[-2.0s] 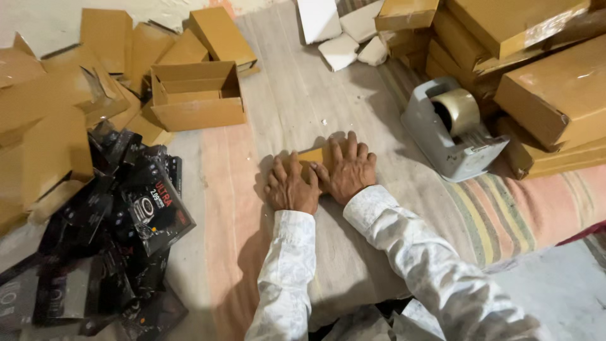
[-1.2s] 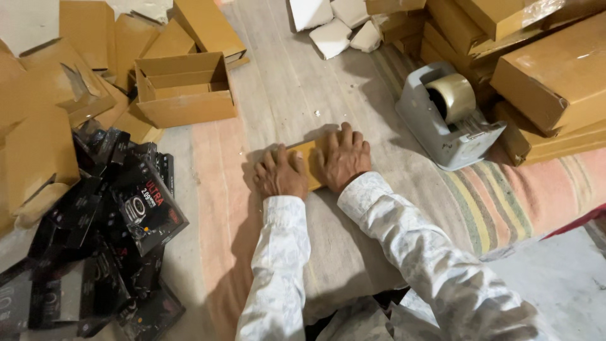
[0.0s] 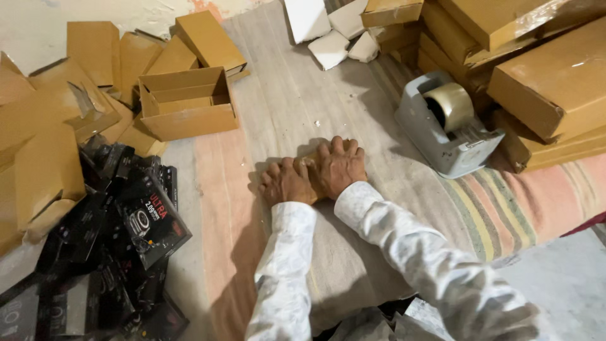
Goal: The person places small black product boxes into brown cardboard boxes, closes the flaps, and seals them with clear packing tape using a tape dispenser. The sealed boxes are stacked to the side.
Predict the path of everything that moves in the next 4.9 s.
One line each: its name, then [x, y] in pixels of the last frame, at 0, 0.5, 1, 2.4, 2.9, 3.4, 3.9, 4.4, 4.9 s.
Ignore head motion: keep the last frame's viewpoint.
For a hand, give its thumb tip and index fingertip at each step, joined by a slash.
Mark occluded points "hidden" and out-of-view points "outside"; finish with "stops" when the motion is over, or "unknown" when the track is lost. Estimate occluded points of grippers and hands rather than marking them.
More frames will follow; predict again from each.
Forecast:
small closed brown cardboard box: [314, 176] [316, 173] [316, 171] [309, 169] [318, 162] [312, 163] [331, 167] [360, 67] [360, 67]
left hand: [302, 164]/[291, 164] [302, 163]/[297, 155] [303, 156]/[301, 151] [278, 156]/[268, 148] [313, 160]/[283, 155] [290, 160]/[269, 153] [251, 167]/[259, 157] [256, 152]/[232, 148] [234, 110]/[233, 113]
right hand: [313, 165]/[326, 149] [325, 156]/[326, 141] [308, 159]/[311, 149] [321, 165]/[336, 144] [335, 146]/[354, 126] [348, 139]/[363, 128] [368, 152]/[363, 159] [328, 177]/[328, 169] [329, 163]/[335, 156]

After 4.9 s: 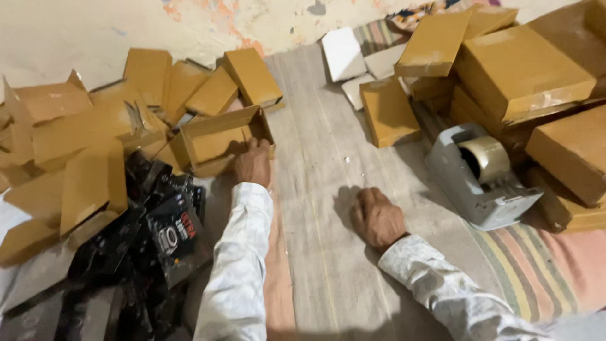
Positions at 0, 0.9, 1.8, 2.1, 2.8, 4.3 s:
small brown cardboard box with flaps: [227, 141] [334, 211] [341, 216] [343, 219] [338, 212] [337, 208]
black smart watch box: [178, 237] [178, 237] [294, 219] [360, 200] [354, 208] [331, 209]
left hand: [268, 144]/[267, 146] [341, 248]/[330, 234] [289, 292]/[260, 229] [326, 244]/[321, 189] [352, 248]/[338, 212] [330, 239]/[296, 208]
right hand: [357, 202]/[363, 196] [381, 211]/[380, 189] [396, 217]/[378, 206] [389, 216]/[384, 203] [390, 218]/[389, 195] [387, 222]/[384, 208]

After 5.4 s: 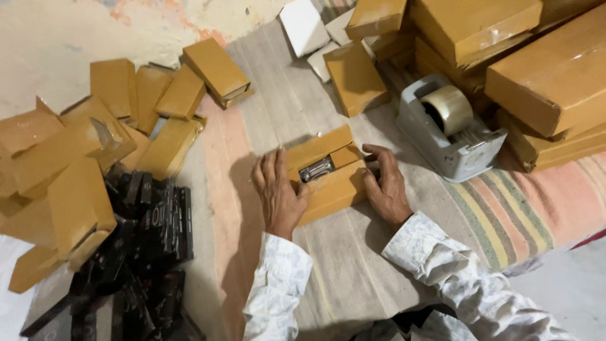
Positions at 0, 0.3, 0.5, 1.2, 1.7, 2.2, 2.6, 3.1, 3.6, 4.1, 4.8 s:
small brown cardboard box with flaps: [322, 176] [323, 179] [323, 179] [329, 189] [351, 189] [341, 178] [339, 184] [340, 182] [339, 183] [344, 182] [346, 182]
strip of clear packing tape: hidden hidden hidden hidden hidden hidden hidden hidden [472, 130] [479, 127] [484, 151]
left hand: [300, 182]/[280, 147] [324, 193]/[300, 169] [340, 204]/[307, 177] [320, 195]/[283, 177] [341, 171]/[335, 152] [418, 200]/[365, 159] [440, 202]/[382, 164] [437, 197]/[383, 162] [450, 186]/[392, 163] [465, 180]/[397, 158] [461, 176]/[399, 158]
right hand: [365, 171]/[366, 147] [366, 173]/[363, 144] [360, 165]/[350, 146] [357, 162]/[358, 158] [382, 221]/[388, 199] [472, 170]/[476, 157] [463, 152]/[488, 117] [492, 137]/[499, 119] [472, 138]/[488, 118] [485, 129]/[498, 109] [498, 162]/[504, 160]

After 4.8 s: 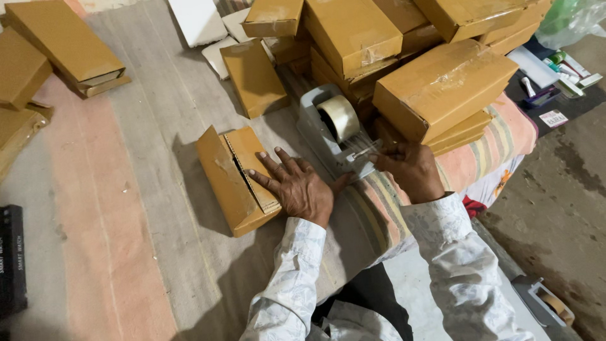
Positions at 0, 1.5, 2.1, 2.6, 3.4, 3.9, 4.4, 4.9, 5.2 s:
small brown cardboard box with flaps: [241, 180] [236, 177] [246, 207] [249, 210] [248, 209] [237, 211] [241, 209] [233, 209] [246, 205]
strip of clear packing tape: [365, 149] [349, 194] [292, 219] [236, 204] [244, 194] [243, 199] [254, 199] [244, 202] hidden
left hand: [348, 170]/[294, 154] [253, 151]/[246, 129] [242, 182]/[202, 176] [226, 201]/[193, 191] [219, 195]/[186, 198] [225, 212]/[179, 214] [223, 214]/[180, 211] [224, 218]/[182, 212] [215, 218]/[185, 214]
right hand: [375, 158]/[378, 156] [361, 198]/[361, 203] [308, 213]/[313, 225] [251, 204]/[242, 195] [250, 195]/[235, 149] [248, 195]/[246, 149] [261, 195]/[254, 160] [265, 201]/[260, 166] [225, 269]/[217, 205]

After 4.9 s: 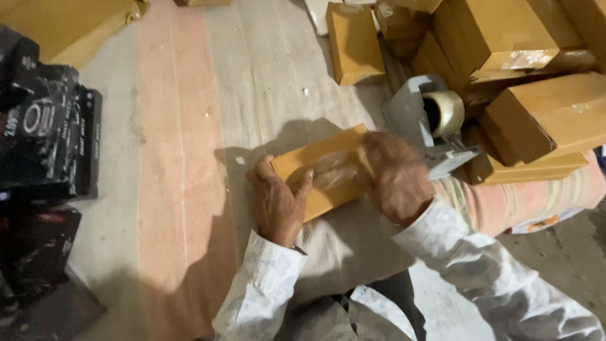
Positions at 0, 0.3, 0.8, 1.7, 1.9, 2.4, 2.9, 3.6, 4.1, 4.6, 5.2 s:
small brown cardboard box with flaps: [322, 173] [334, 174] [328, 175] [327, 175] [323, 175] [323, 172] [320, 171] [325, 174] [327, 174] [327, 164] [324, 153]
left hand: [310, 180]/[270, 159] [298, 176]/[268, 162] [281, 170]/[266, 157] [320, 147]/[303, 147] [313, 148]/[307, 143] [316, 136]/[302, 144] [316, 137]/[305, 145] [319, 140]/[302, 145] [329, 183]/[322, 150] [323, 211]/[323, 155] [320, 158]/[290, 123]
right hand: [357, 177]/[364, 140] [299, 230]/[306, 164] [287, 188]/[296, 148] [327, 149]/[341, 143] [325, 147]/[329, 146] [321, 139]/[335, 141] [323, 138]/[335, 139] [331, 142]/[340, 133] [333, 180]/[335, 146] [340, 205]/[344, 151] [330, 148]/[353, 122]

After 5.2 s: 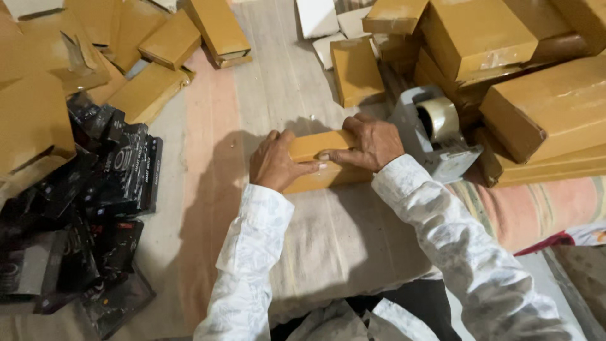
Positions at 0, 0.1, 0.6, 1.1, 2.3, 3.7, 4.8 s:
small brown cardboard box with flaps: [324, 160] [320, 152] [312, 146] [311, 140] [308, 153] [304, 155] [301, 160]
strip of clear packing tape: [324, 166] [320, 160] [313, 149] hidden [310, 147] [303, 146] hidden
left hand: [319, 165]/[291, 139] [316, 164]/[290, 141] [290, 136]/[264, 129] [297, 123]/[284, 117] [313, 156]/[279, 133] [301, 146]/[266, 137] [288, 132]/[280, 141]
right hand: [327, 155]/[349, 130] [327, 145]/[352, 131] [322, 130]/[341, 106] [304, 123]/[315, 109] [351, 130]/[349, 124] [316, 121]/[311, 116] [297, 133]/[313, 131]

